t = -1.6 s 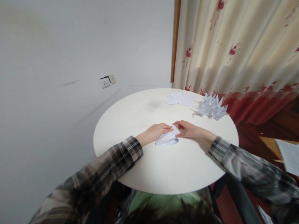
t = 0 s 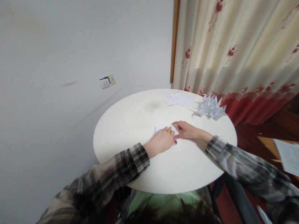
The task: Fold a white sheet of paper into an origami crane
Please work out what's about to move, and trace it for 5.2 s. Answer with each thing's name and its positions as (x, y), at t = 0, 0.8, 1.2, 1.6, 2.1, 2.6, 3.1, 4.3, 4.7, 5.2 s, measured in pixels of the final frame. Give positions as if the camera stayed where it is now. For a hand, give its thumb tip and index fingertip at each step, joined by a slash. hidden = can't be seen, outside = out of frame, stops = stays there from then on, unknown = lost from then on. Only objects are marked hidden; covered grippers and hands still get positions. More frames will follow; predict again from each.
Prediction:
folded white paper sheet: (169, 132) (172, 136) (171, 140) (171, 139) (170, 135) (173, 138) (174, 132) stops
left hand: (176, 141)/(172, 135) (180, 147)/(175, 133) (169, 140)/(175, 135) (171, 142)/(169, 129) (169, 130)/(166, 120) (171, 128)/(172, 128) (169, 125)/(168, 122) (168, 125)/(165, 120) (167, 124)/(166, 120) (166, 123)/(165, 119)
right hand: (173, 139)/(172, 125) (178, 144)/(175, 127) (179, 147)/(176, 130) (177, 139)/(176, 127) (175, 127)/(173, 123) (176, 124)/(176, 125) (180, 121)/(180, 119) stops

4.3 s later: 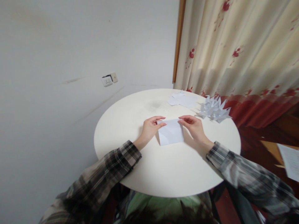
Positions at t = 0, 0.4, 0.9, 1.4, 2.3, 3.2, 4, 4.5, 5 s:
folded white paper sheet: (171, 132) (170, 132) (171, 131) (170, 135) (171, 139) (171, 137) (173, 133) stops
left hand: (167, 124)/(165, 119) (166, 123)/(166, 119) (165, 122)/(164, 118) (164, 124)/(164, 123) (168, 132)/(174, 133) (171, 144)/(178, 144) (167, 143)/(175, 145) (167, 144)/(175, 145) (165, 142)/(173, 144)
right hand: (179, 121)/(179, 119) (179, 121)/(180, 119) (180, 121)/(180, 118) (178, 124)/(179, 123) (176, 129)/(173, 130) (179, 144)/(173, 132) (180, 140)/(177, 132) (174, 143)/(181, 133) (179, 146)/(178, 132)

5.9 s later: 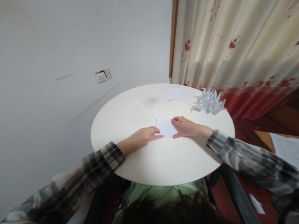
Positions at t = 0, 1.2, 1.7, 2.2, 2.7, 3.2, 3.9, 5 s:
folded white paper sheet: (167, 128) (163, 127) (156, 121) (166, 118) (162, 120) (164, 125) (161, 130) (162, 135)
left hand: (154, 135)/(163, 138) (162, 139)/(166, 133) (154, 115)/(156, 117) (164, 123)/(161, 108) (153, 115)/(150, 109) (153, 125)/(160, 115) (162, 135)/(164, 126) (161, 136)/(165, 128)
right hand: (173, 139)/(170, 123) (166, 126)/(167, 124) (167, 122)/(165, 122) (167, 117)/(174, 121) (174, 113)/(173, 115) (174, 120)/(175, 117) (170, 125)/(166, 125) (175, 143)/(166, 144)

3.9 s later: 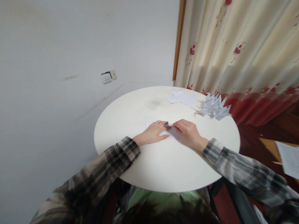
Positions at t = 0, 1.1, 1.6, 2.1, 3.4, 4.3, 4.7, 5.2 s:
left hand: (168, 137)/(170, 128) (167, 138)/(171, 130) (167, 137)/(171, 131) (166, 137)/(171, 131) (170, 138)/(173, 132) (171, 144)/(172, 132) (170, 146)/(173, 139) (167, 145)/(172, 143)
right hand: (177, 127)/(173, 127) (181, 145)/(172, 145) (181, 145)/(171, 146) (179, 145)/(171, 146) (182, 140)/(176, 138) (184, 146)/(176, 138) (185, 145)/(178, 143) (186, 145)/(179, 144)

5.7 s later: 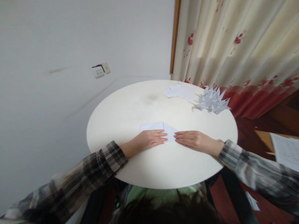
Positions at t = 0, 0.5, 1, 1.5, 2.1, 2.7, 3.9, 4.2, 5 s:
folded white paper sheet: (164, 129) (164, 130) (164, 136) (167, 135) (168, 134) (168, 134) (163, 129) (159, 118) (169, 129)
left hand: (162, 144)/(167, 141) (163, 143)/(168, 140) (172, 140)/(171, 136) (170, 139)/(171, 134) (169, 138)/(171, 130) (169, 138)/(171, 130) (168, 141)/(171, 133) (161, 122)/(167, 119) (148, 110)/(152, 111)
right hand: (183, 144)/(175, 143) (183, 144)/(174, 144) (180, 139)/(172, 137) (181, 143)/(172, 133) (179, 141)/(169, 131) (174, 136)/(178, 130) (174, 113)/(179, 123) (178, 112)/(173, 113) (173, 120)/(175, 118)

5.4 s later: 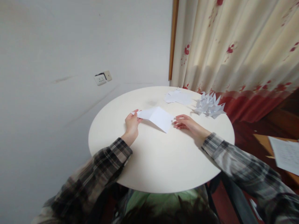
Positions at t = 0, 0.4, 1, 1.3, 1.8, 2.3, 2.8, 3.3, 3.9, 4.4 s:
folded white paper sheet: (156, 118) (156, 118) (157, 125) (164, 127) (159, 119) (152, 116) (164, 124) (172, 134) (166, 132) (166, 134)
left hand: (137, 113)/(139, 111) (137, 113)/(139, 110) (141, 118)/(141, 110) (156, 126)/(162, 122) (156, 126)/(153, 119) (151, 123)/(147, 118) (159, 132)/(160, 124) (165, 137)/(168, 131) (166, 136)/(167, 127) (165, 136)/(168, 127)
right hand: (176, 120)/(176, 118) (178, 136)/(170, 138) (169, 137)/(163, 129) (173, 123)/(173, 130) (185, 149)/(170, 162) (173, 126)/(168, 121) (177, 120)/(178, 112) (174, 127)/(178, 124) (173, 139)/(168, 139) (174, 143)/(167, 140)

